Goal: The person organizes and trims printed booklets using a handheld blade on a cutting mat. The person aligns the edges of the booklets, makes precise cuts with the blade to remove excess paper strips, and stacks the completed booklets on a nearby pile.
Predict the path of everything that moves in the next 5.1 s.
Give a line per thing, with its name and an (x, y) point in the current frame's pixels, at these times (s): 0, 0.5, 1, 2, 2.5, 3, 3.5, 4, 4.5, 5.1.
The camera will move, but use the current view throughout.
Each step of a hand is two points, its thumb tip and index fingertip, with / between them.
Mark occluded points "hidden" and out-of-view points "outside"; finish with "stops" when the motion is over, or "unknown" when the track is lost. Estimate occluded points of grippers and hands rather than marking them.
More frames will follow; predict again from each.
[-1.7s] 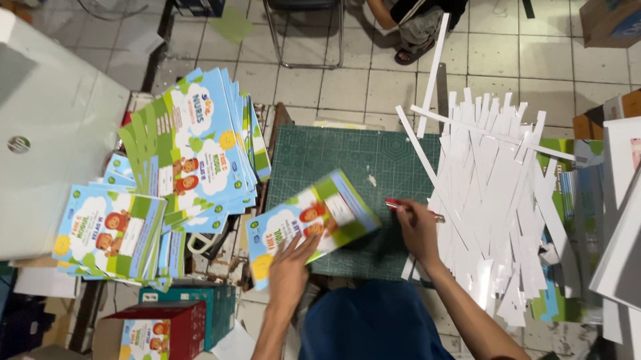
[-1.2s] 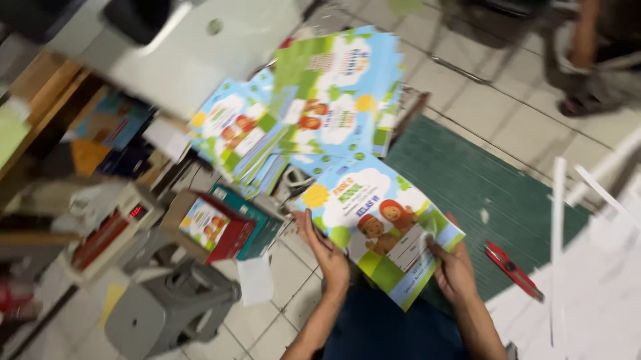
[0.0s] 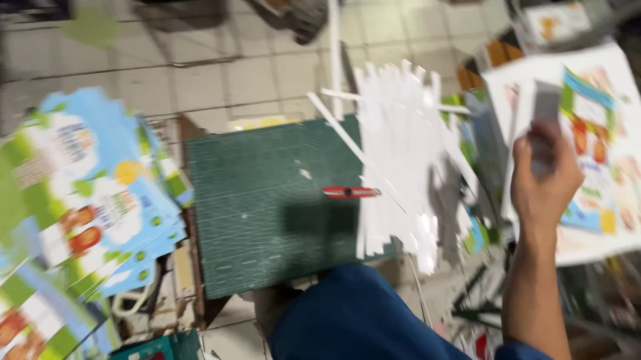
folded colorful cartoon booklet: (35, 320) (41, 301) outside stops
colorful NURIS booklet: (65, 190) (65, 190) (80, 219) (174, 313) (300, 272) (283, 214) (258, 213) (250, 212) stops
left hand: (56, 306)/(58, 298) (69, 308)/(44, 312) (197, 252)/(135, 242) outside (217, 277)/(193, 272) (242, 275)/(207, 269) (231, 242)/(211, 233) (224, 232)/(206, 222) (227, 231)/(209, 221) (236, 233)/(206, 221)
right hand: (518, 145)/(540, 130) (522, 172)/(564, 166) (333, 227)/(337, 195) (328, 229)/(330, 177) (347, 203)/(345, 183) (346, 180)/(341, 176) (323, 192)/(312, 181) (270, 236)/(256, 214) (259, 240)/(248, 216) (255, 241)/(246, 217)

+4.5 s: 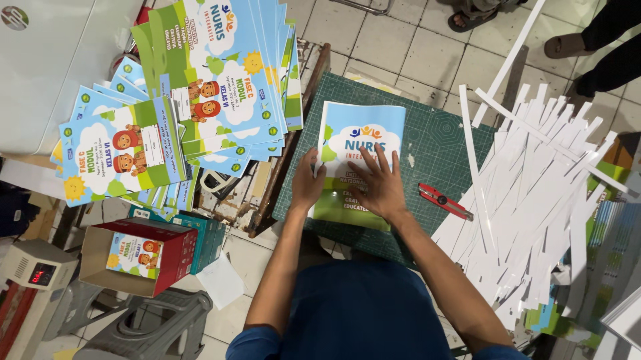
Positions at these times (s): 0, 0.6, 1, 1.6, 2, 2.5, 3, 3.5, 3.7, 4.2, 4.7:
left hand: (323, 167)/(313, 147) (330, 173)/(312, 147) (322, 166)/(304, 151) (327, 173)/(314, 156) (329, 175)/(309, 155) (328, 174)/(316, 159) (343, 183)/(323, 163) (361, 195)/(331, 160) (364, 196)/(333, 161) stops
right hand: (348, 192)/(351, 165) (345, 191)/(348, 165) (344, 192)/(347, 165) (342, 191)/(348, 165) (342, 191)/(347, 166) (342, 191)/(347, 166) (348, 187)/(348, 162) (355, 174)/(359, 148) (359, 150)/(373, 121) (356, 127)/(386, 96) (358, 140)/(383, 108)

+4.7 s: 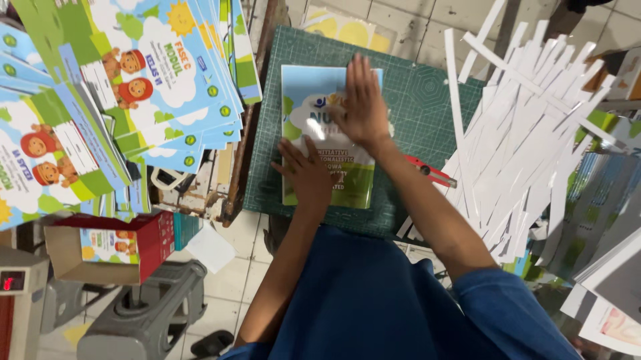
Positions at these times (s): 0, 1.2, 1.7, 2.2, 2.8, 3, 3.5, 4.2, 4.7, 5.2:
red utility knife: (429, 171) (429, 171) (412, 169) (383, 192) (385, 115) (381, 104) (386, 86) (375, 168) (371, 136) (388, 59)
colorful NURIS booklet: (330, 137) (323, 127) (319, 129) (320, 130) (323, 132) (322, 131) (322, 127) (311, 145) stops
left hand: (340, 175)/(303, 138) (346, 182)/(351, 135) (355, 184)/(348, 131) (356, 183)/(346, 130) (357, 179)/(346, 132) (358, 186)/(345, 133) (356, 184)/(344, 132) (355, 163)/(348, 120) (353, 161)/(339, 97) (354, 163)/(338, 101)
right hand: (327, 109)/(355, 66) (402, 142)/(408, 125) (406, 174)/(410, 163) (377, 196)/(381, 190) (384, 125)/(385, 116) (376, 110)/(382, 106) (386, 96)/(387, 85) (370, 173)/(374, 162) (368, 141)/(371, 135) (385, 61)/(392, 54)

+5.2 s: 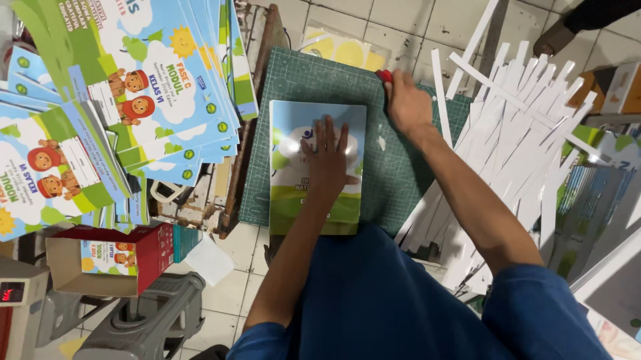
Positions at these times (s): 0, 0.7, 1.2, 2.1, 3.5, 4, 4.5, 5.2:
red utility knife: (391, 81) (374, 108) (369, 97) (364, 198) (403, 205) (397, 203) (386, 216) (375, 167)
colorful NURIS booklet: (317, 167) (314, 138) (314, 138) (316, 140) (322, 216) (320, 174) (314, 162) (317, 165)
left hand: (359, 181)/(343, 121) (342, 195)/(317, 165) (348, 202)/(316, 163) (342, 195)/(318, 166) (303, 246)/(313, 236) (342, 191)/(340, 160) (359, 200)/(341, 160) (358, 194)/(334, 162)
right hand: (388, 82)/(395, 75) (375, 111)/(376, 100) (370, 100)/(373, 93) (360, 203)/(366, 199) (391, 212)/(397, 187) (384, 207)/(397, 194) (388, 226)/(387, 217) (377, 174)/(375, 165)

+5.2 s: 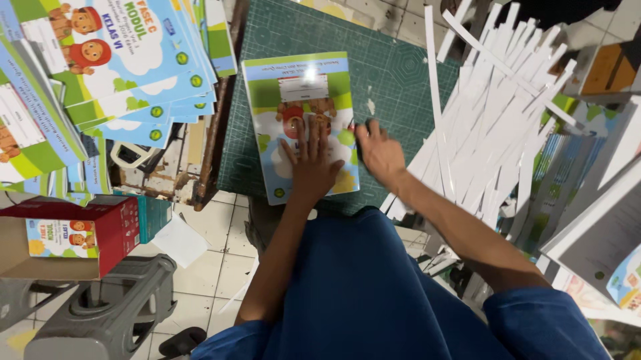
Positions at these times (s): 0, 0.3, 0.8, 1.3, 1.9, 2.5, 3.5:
red utility knife: (363, 132) (356, 135) (350, 89) (341, 71) (356, 67) (351, 27) (352, 196)
left hand: (345, 159)/(321, 123) (346, 158)/(321, 120) (346, 162)/(321, 121) (346, 162)/(321, 121) (345, 159)/(321, 118) (345, 158)/(320, 118) (328, 157)/(326, 122)
right hand: (364, 139)/(363, 130) (360, 143)/(360, 132) (350, 101)/(349, 88) (348, 82)/(348, 69) (355, 78)/(363, 72) (352, 32)/(358, 21) (351, 197)/(344, 189)

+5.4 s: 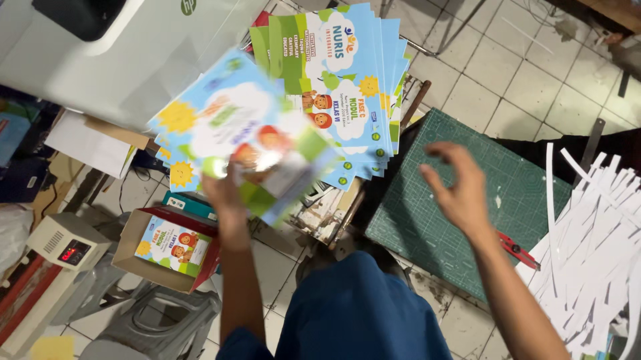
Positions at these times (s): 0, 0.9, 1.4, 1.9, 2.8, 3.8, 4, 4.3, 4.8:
colorful NURIS booklet: (245, 138) (209, 122) (208, 103) stops
colorful NURIS booklet: (330, 78) (342, 99) (426, 140) (452, 192) (480, 207) (439, 175) (437, 175) (440, 174) (435, 171)
left hand: (236, 158)/(223, 149) (228, 152)/(181, 150) (298, 167)/(274, 148) (365, 185)/(364, 177) (388, 188)/(387, 168) (394, 172)/(392, 147) (395, 172)/(393, 147) (398, 175)/(398, 148) (402, 196)/(404, 161)
right hand: (419, 167)/(427, 148) (347, 173)/(337, 159) (516, 187)/(517, 173) (512, 222)/(512, 214) (521, 231)/(521, 222) (418, 201)/(418, 180) (415, 200)/(416, 180) (414, 198)/(415, 176) (414, 197)/(415, 174)

